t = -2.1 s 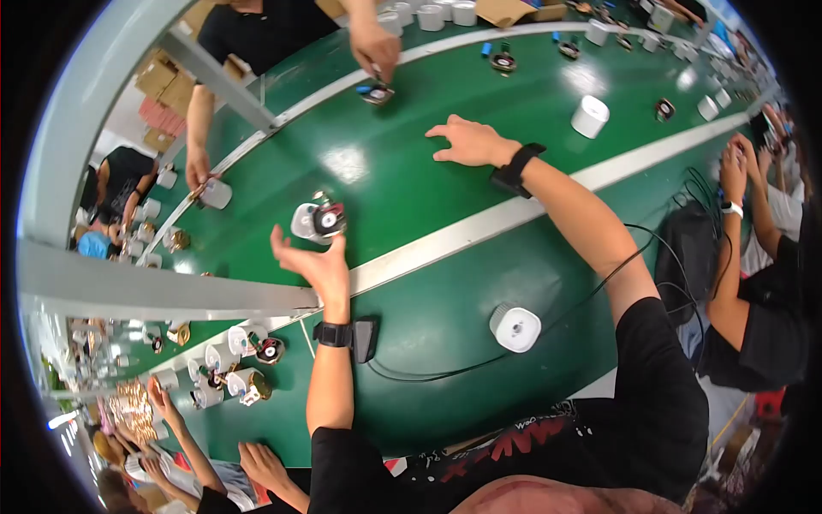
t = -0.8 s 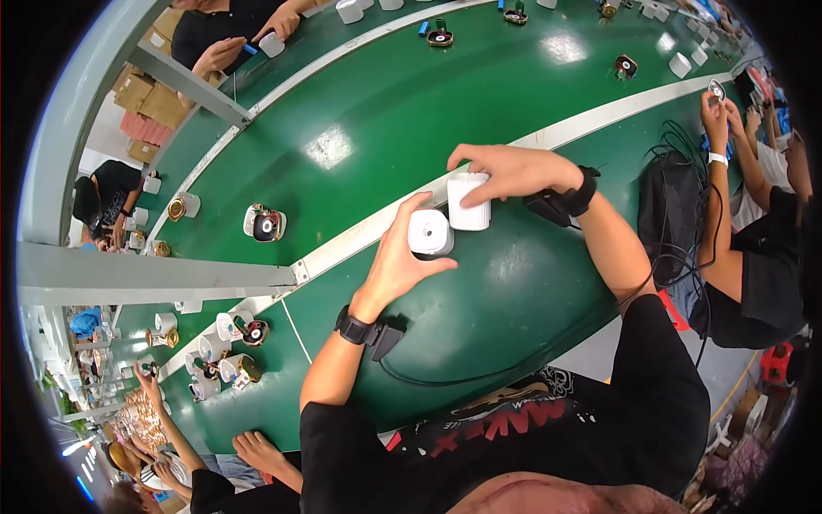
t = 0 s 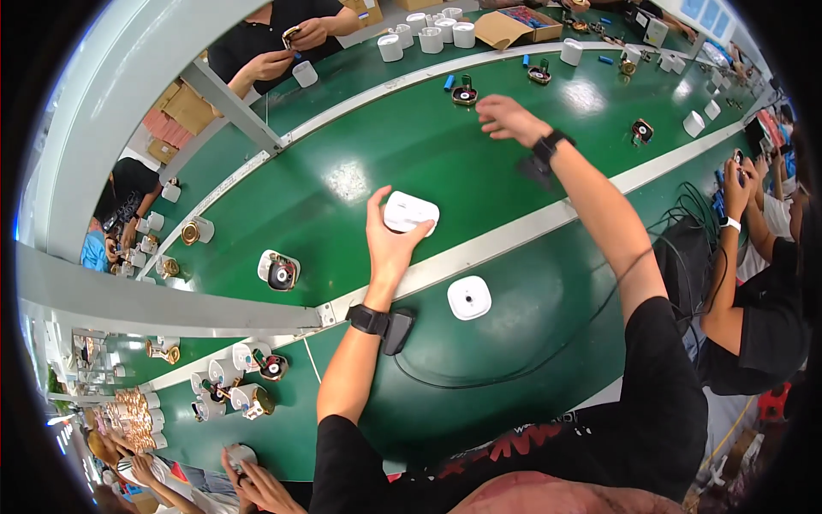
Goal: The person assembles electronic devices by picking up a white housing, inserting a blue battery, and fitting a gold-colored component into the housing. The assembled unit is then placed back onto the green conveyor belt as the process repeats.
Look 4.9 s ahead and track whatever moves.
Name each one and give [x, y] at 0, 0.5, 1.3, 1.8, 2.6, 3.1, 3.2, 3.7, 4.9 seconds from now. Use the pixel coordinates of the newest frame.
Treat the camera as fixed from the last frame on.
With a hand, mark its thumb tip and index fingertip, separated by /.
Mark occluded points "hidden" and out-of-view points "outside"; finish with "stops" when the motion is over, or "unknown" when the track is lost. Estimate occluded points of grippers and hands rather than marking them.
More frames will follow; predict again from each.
white plastic housing: [411, 215] [412, 219] [433, 222] [443, 225] stops
gold speaker with blue battery: [464, 94] [452, 92] [516, 298] [469, 293] [477, 326] [465, 331] [456, 328] [451, 325] [475, 316]
left hand: [434, 227]/[397, 190] [435, 232]/[400, 197] [451, 237]/[426, 200] [457, 240]/[442, 202] [451, 238]/[448, 202] [440, 233]/[445, 200] [441, 233]/[447, 200] [444, 235]/[448, 196] [436, 232]/[457, 201]
right hand: [475, 111]/[474, 110] [452, 110]/[457, 94] [481, 196]/[478, 217] [482, 205]/[485, 207] [488, 219]/[489, 212] [488, 228]/[490, 223] [488, 229]/[490, 225] [489, 227]/[491, 225] [492, 251]/[493, 251]

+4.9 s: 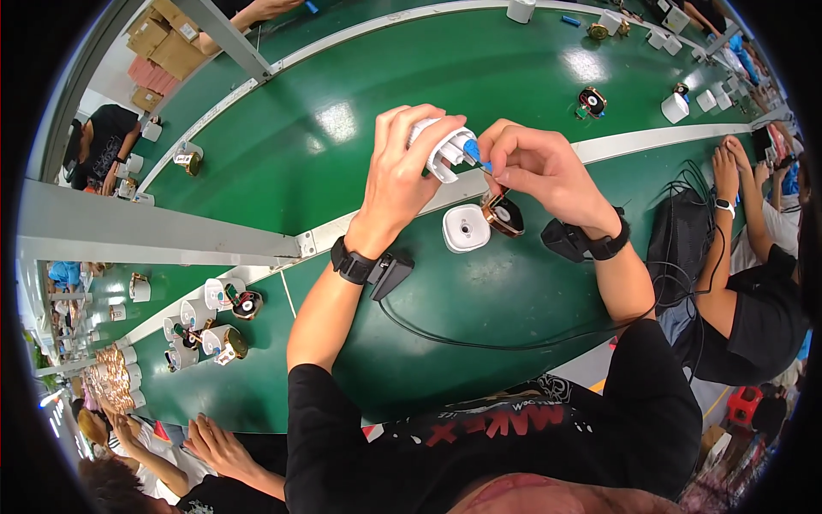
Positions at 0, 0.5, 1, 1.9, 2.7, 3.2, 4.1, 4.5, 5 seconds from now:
white plastic housing: [443, 146] [441, 148] [463, 161] [451, 148] [456, 155] [433, 167] [331, 143] stops
gold speaker with blue battery: [502, 215] [478, 200] [443, 228] [465, 233] [517, 235] [485, 221] [310, 165] stops
gold speaker with blue battery: [591, 102] [591, 102] [591, 102] [591, 102] [591, 102] [591, 102] [523, 104] [620, 94] [659, 129]
left hand: [434, 157]/[462, 122] [439, 159]/[462, 121] [479, 176]/[487, 133] [453, 190]/[446, 104] [456, 200]/[452, 114] [446, 201]/[444, 125] [361, 152]/[307, 109] [448, 106]/[419, 38] [398, 150]/[378, 107]
right hand: [498, 176]/[501, 175] [493, 157]/[491, 134] [491, 160]/[466, 124] [519, 168]/[500, 124] [500, 164]/[456, 124] [468, 167]/[435, 134] [534, 107]/[534, 109] [623, 92]/[618, 85] [629, 100]/[641, 102]

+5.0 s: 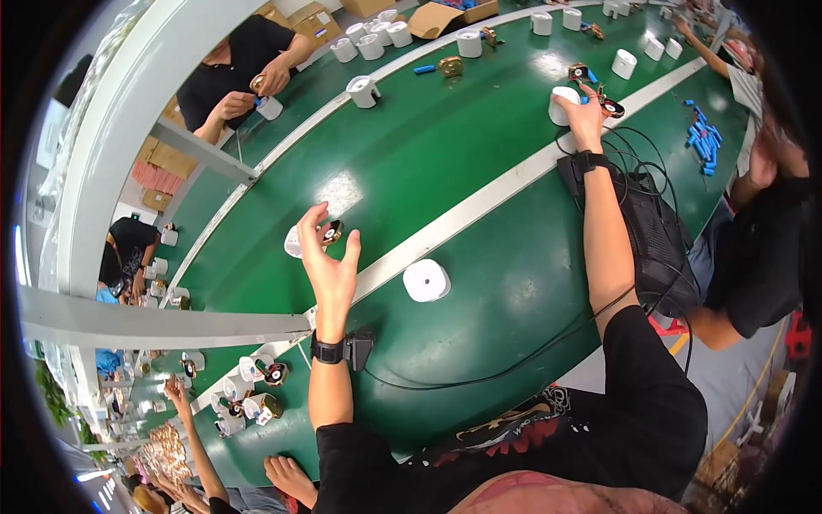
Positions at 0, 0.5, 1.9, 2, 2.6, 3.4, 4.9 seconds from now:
white plastic housing: [563, 105] [433, 123] [396, 212] [399, 212] [401, 216] [394, 212] [302, 220]
gold speaker with blue battery: [610, 107] [473, 132] [471, 190] [467, 197] [410, 231] [407, 206] [312, 232]
left hand: [353, 233]/[325, 204] [400, 229]/[364, 186] [417, 237]/[369, 196] [417, 237]/[370, 196] [409, 237]/[373, 201] [413, 238]/[372, 198] [320, 236]/[264, 206]
right hand: [569, 91]/[584, 88] [473, 101]/[453, 114] [415, 187]/[418, 181] [415, 189]/[418, 183] [407, 217]/[414, 214] [415, 211]/[399, 208] [591, 68]/[581, 63]

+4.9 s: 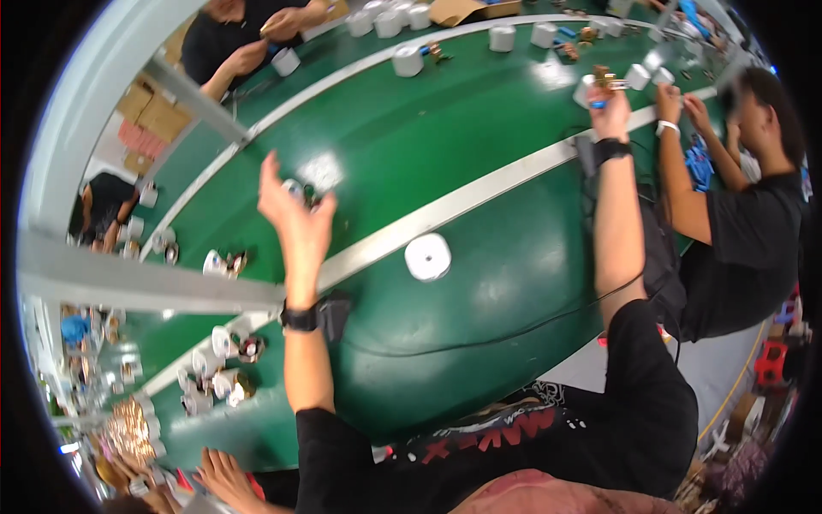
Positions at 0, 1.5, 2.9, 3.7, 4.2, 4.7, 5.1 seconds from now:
white plastic housing: [587, 90] [567, 109] [367, 182] [344, 199] [342, 207] [333, 219] [325, 236]
gold speaker with blue battery: [605, 82] [595, 76] [465, 107] [450, 135] [456, 149] [453, 174] [407, 189]
left hand: [319, 202]/[266, 162] [315, 213]/[280, 190] [388, 205]/[374, 155] [400, 202]/[386, 158] [400, 201]/[391, 159] [408, 211]/[394, 161] [409, 212]/[386, 160]
right hand: [601, 80]/[592, 74] [590, 77]/[602, 89] [429, 134]/[432, 120] [431, 150]/[420, 135] [422, 161]/[422, 137] [421, 179]/[420, 157] [411, 218]/[398, 168]

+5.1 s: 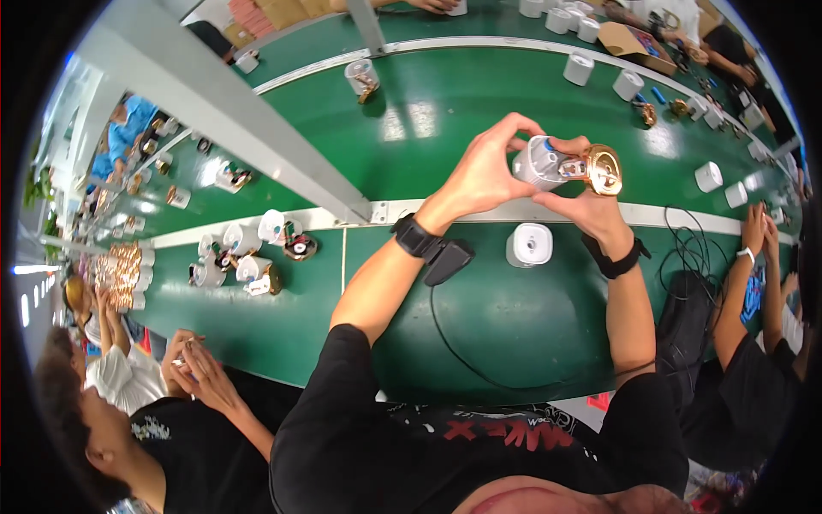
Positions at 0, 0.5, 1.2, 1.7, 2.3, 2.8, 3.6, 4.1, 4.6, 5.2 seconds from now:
white plastic housing: [539, 163] [489, 131] [445, 129] [440, 137] stops
gold speaker with blue battery: [600, 170] [511, 118] [462, 108] [458, 118] stops
white plastic housing: [578, 68] [578, 68] [578, 68] [578, 68] [578, 68] [578, 68] [517, 65] [568, 157] [599, 199] [591, 195]
gold speaker with blue battery: [645, 113] [645, 113] [626, 110] [622, 165] [610, 161] [627, 135] [695, 159] [675, 152] [705, 185] [660, 220]
left hand: [538, 189]/[541, 134] [455, 153]/[448, 109] [424, 182]/[382, 124] [554, 191]/[554, 147] [559, 154]/[554, 151] [545, 167]/[544, 138] [514, 78]/[510, 43] [524, 180]/[508, 124] [542, 224]/[537, 165] [526, 222]/[538, 170]
right hand: [537, 196]/[550, 146] [564, 178]/[564, 145] [614, 118]/[623, 111] [607, 125]/[572, 145] [593, 147]/[553, 137] [616, 140]/[602, 129] [697, 157]/[690, 145] [655, 135]/[636, 118] [598, 173]/[602, 153] [592, 186]/[610, 172]

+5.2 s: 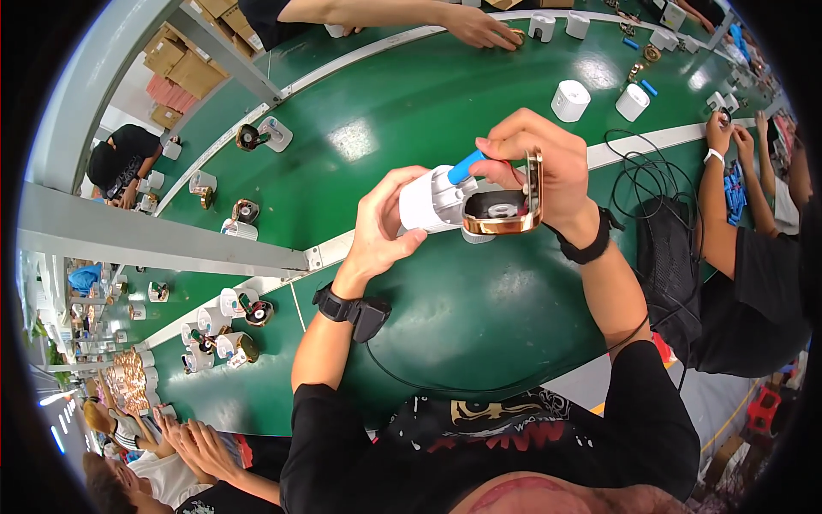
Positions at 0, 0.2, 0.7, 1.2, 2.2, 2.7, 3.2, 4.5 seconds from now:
white plastic housing: [434, 200] [430, 199] [415, 201] [415, 200] [435, 196] [433, 193] [428, 198] [311, 185]
gold speaker with blue battery: [502, 209] [485, 225] [489, 236] [488, 153] [474, 127] [475, 124] [457, 144] [306, 159]
left hand: [426, 232]/[427, 171] [424, 233]/[427, 170] [407, 234]/[413, 165] [387, 222]/[419, 170] [405, 202]/[436, 168] [407, 203]/[432, 167] [405, 204]/[436, 166] [320, 195]/[288, 176]
right hand: [474, 171]/[488, 147] [476, 179]/[489, 159] [469, 183]/[481, 160] [482, 159]/[459, 142] [480, 138]/[459, 133] [479, 136]/[461, 130] [457, 162]/[440, 145] [607, 99]/[610, 91]

